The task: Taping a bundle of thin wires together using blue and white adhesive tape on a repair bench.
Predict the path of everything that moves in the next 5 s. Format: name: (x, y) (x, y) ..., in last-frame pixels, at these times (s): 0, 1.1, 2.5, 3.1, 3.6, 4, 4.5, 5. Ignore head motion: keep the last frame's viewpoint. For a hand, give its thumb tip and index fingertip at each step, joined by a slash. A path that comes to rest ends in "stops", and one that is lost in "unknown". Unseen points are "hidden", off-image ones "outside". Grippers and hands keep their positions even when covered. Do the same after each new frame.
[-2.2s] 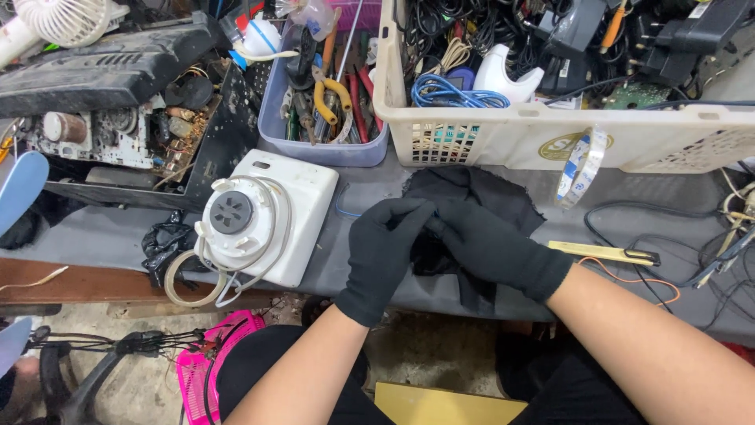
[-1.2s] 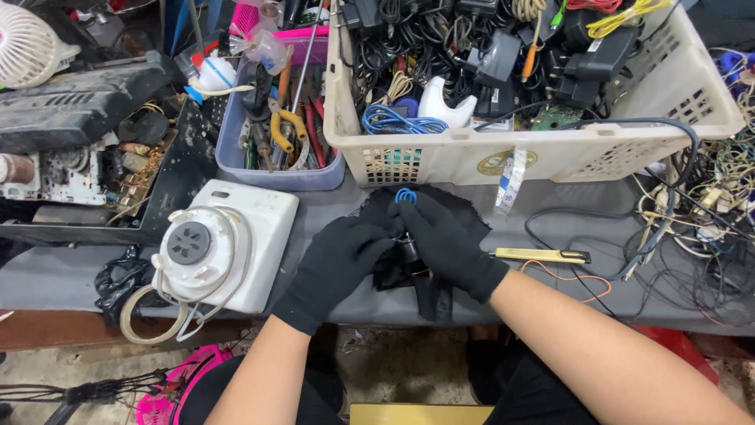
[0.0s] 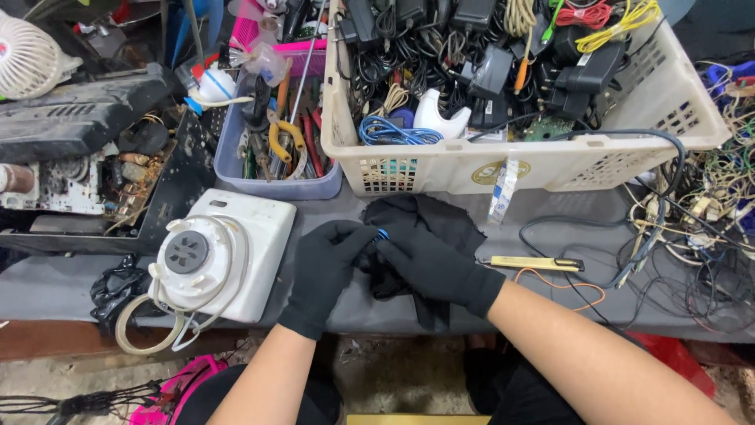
thin blue wire bundle: (382, 234) (392, 222) (396, 219) (390, 223) (396, 218) (383, 227) (386, 239) (388, 249)
left hand: (370, 223)/(362, 227) (385, 237)/(380, 212) (379, 234)/(379, 222) (376, 233)/(374, 215) (386, 241)/(383, 226) (378, 225)/(374, 207) (373, 248)/(390, 228) (375, 253)/(385, 235)
right hand: (363, 243)/(372, 236) (376, 223)/(385, 211) (378, 219)/(384, 218) (366, 226)/(372, 219) (368, 226)/(368, 216) (369, 229)/(365, 244) (386, 238)/(377, 237) (391, 234)/(373, 227)

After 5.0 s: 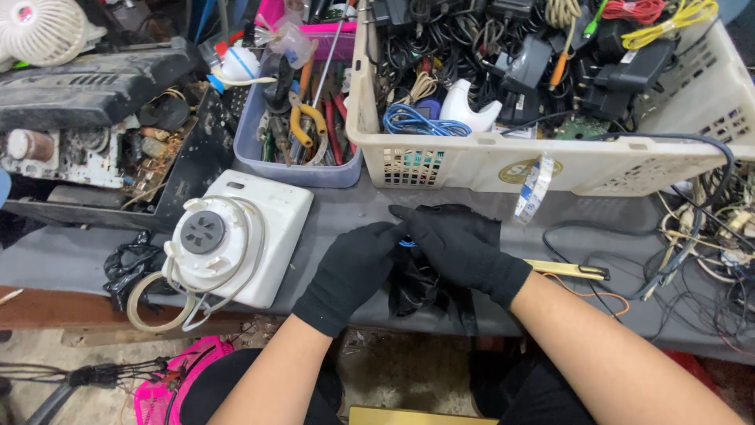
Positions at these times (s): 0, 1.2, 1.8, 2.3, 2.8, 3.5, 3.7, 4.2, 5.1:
thin blue wire bundle: (407, 243) (392, 237) (425, 190) (415, 193) (400, 204) (391, 216) (391, 216) (392, 212) hidden
small black motor: (415, 270) (415, 270) (427, 234) (420, 238) (427, 254) (436, 274) stops
black cloth: (439, 262) (439, 262) (437, 269) (430, 270) (426, 273) (423, 280) stops
left hand: (392, 246)/(404, 228) (403, 231)/(418, 225) (442, 263)/(431, 237) (427, 254)/(415, 221) (428, 260)/(425, 240) (383, 216)/(388, 222) (384, 213)/(391, 217) (387, 212)/(393, 215) (407, 235)/(414, 212)
right hand: (413, 227)/(394, 219) (389, 233)/(384, 238) (426, 185)/(420, 172) (415, 186)/(410, 176) (400, 196)/(400, 191) (389, 216)/(383, 205) (385, 218)/(384, 206) (395, 211)/(385, 208) (398, 227)/(389, 225)

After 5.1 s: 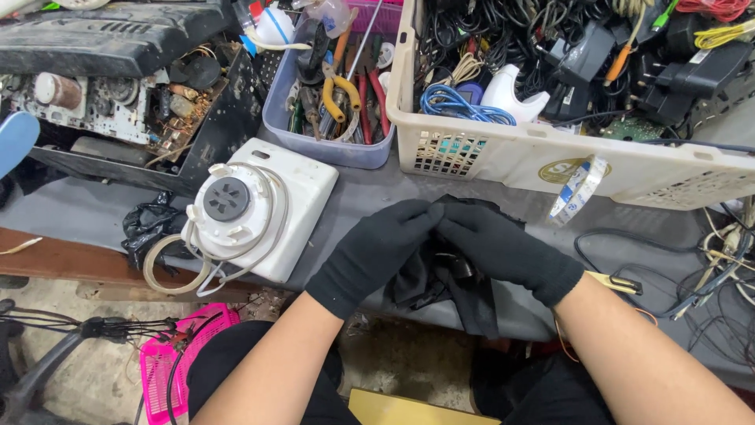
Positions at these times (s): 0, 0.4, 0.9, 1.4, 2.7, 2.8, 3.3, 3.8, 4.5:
thin blue wire bundle: hidden hidden (454, 231) hidden (425, 237) (432, 232) hidden hidden (526, 230)
small black motor: (454, 264) (454, 264) (454, 264) (454, 264) (454, 264) (454, 264) (454, 264) (454, 264) (548, 261)
left hand: (434, 225)/(444, 201) (429, 232)/(441, 213) (436, 262)/(444, 211) (432, 249)/(444, 208) (438, 249)/(440, 210) (431, 245)/(432, 219) (430, 253)/(435, 224) (439, 237)/(447, 221) (525, 201)/(526, 189)
right hand: (427, 215)/(416, 212) (424, 220)/(409, 211) (433, 222)/(424, 219) (430, 211)/(417, 208) (423, 227)/(412, 216) (422, 227)/(411, 214) (425, 231)/(414, 226) (441, 223)/(431, 220) (532, 239)/(513, 228)

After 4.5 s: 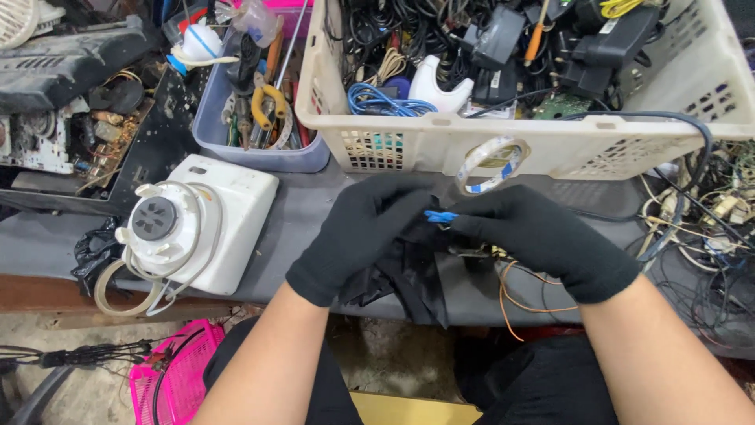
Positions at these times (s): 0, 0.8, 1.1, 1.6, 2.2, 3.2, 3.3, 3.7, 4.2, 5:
thin blue wire bundle: (441, 217) (548, 195) (534, 191) (518, 160) (533, 148) (527, 162) (525, 161) (520, 163) (456, 204) (339, 246)
blue and white tape roll: (491, 165) (491, 171) (492, 136) (494, 188) (498, 198) (503, 194) (503, 194) (501, 197) (453, 243) (364, 269)
small black motor: (470, 246) (566, 246) (551, 239) (519, 223) (530, 213) (533, 220) (533, 221) (529, 227) (489, 244) hidden
left hand: (427, 189)/(434, 177) (501, 166)/(508, 179) (478, 153)/(503, 160) (478, 199)/(492, 197) (506, 215)/(517, 206) (519, 214)/(525, 195) (520, 214)/(526, 196) (520, 218)/(522, 207) (471, 220)/(466, 183) (327, 214)/(352, 251)
right hand: (444, 226)/(432, 216) (561, 203)/(545, 195) (546, 201)/(534, 192) (529, 169)/(517, 156) (538, 165)/(542, 142) (540, 174)/(522, 156) (542, 170)/(523, 158) (534, 168)/(518, 171) (472, 203)/(458, 187) (342, 245)/(329, 227)

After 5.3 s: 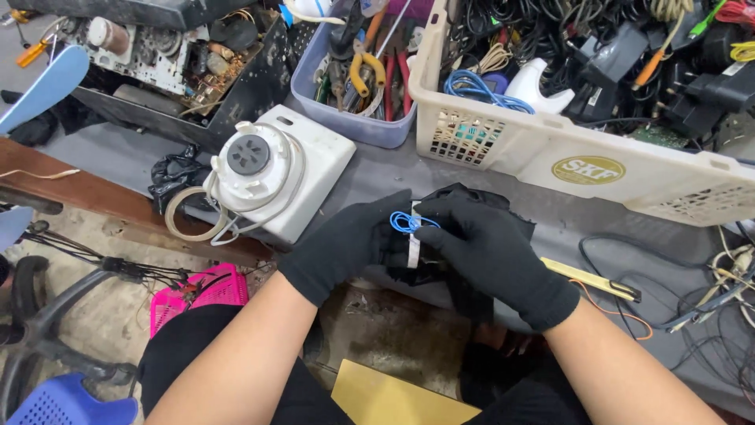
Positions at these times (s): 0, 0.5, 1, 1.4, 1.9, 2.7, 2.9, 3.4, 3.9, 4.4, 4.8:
thin blue wire bundle: (409, 222) (409, 228) (412, 229) (412, 230) (421, 233) (417, 220) (426, 209) (448, 182) (456, 179) (467, 173) (459, 183)
blue and white tape roll: (414, 236) (417, 221) (416, 197) (417, 187) (429, 182) (444, 186) (446, 187) (453, 202) (454, 218) stops
left hand: (416, 182)/(418, 218) (422, 199)/(417, 211) (430, 203)/(421, 205) (437, 201)/(426, 196) (444, 211)/(434, 200) (448, 221)/(446, 205) (450, 227)/(448, 208) (454, 242)/(456, 227) (442, 244)/(445, 237) (441, 242)/(449, 231) (438, 232)/(453, 207)
right hand: (418, 222)/(416, 206) (419, 226)/(418, 219) (423, 222)/(420, 219) (424, 225)/(422, 220) (427, 231)/(438, 232) (450, 221)/(454, 225) (453, 216)/(460, 216) (466, 193)/(471, 193) (470, 189)/(480, 185) (486, 182)/(490, 179) (473, 191)/(478, 188)

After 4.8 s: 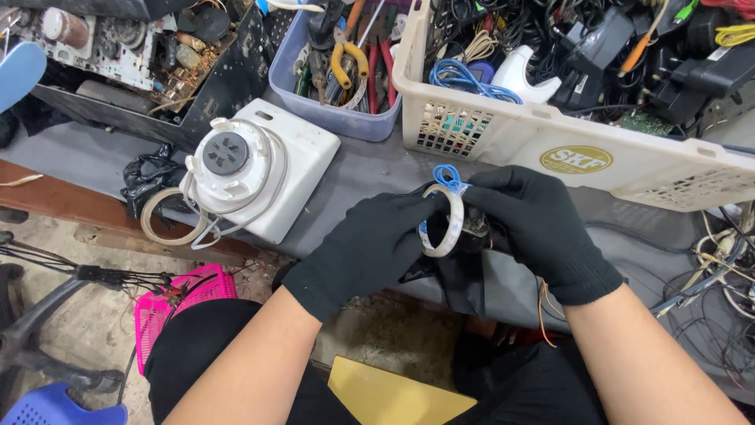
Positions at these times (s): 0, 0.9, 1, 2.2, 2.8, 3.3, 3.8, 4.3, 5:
thin blue wire bundle: (449, 179) (434, 194) (436, 195) (439, 217) (433, 209) (431, 196) (442, 200) (480, 203) (557, 223)
blue and white tape roll: (441, 220) (443, 188) (443, 187) (440, 190) (441, 186) (436, 196) (441, 211) (482, 200) (561, 222)
left hand: (430, 231)/(444, 204) (442, 201)/(448, 221) (440, 203)/(446, 221) (438, 223)/(445, 196) (438, 211)/(438, 187) (442, 210)/(437, 171) (450, 206)/(447, 183) (490, 205)/(491, 189) (565, 229)/(561, 217)
right hand: (464, 187)/(469, 183) (450, 201)/(444, 194) (448, 201)/(439, 193) (441, 238)/(440, 209) (451, 216)/(443, 187) (439, 209)/(444, 196) (464, 198)/(460, 199) (500, 193)/(499, 210) (587, 218)/(584, 230)

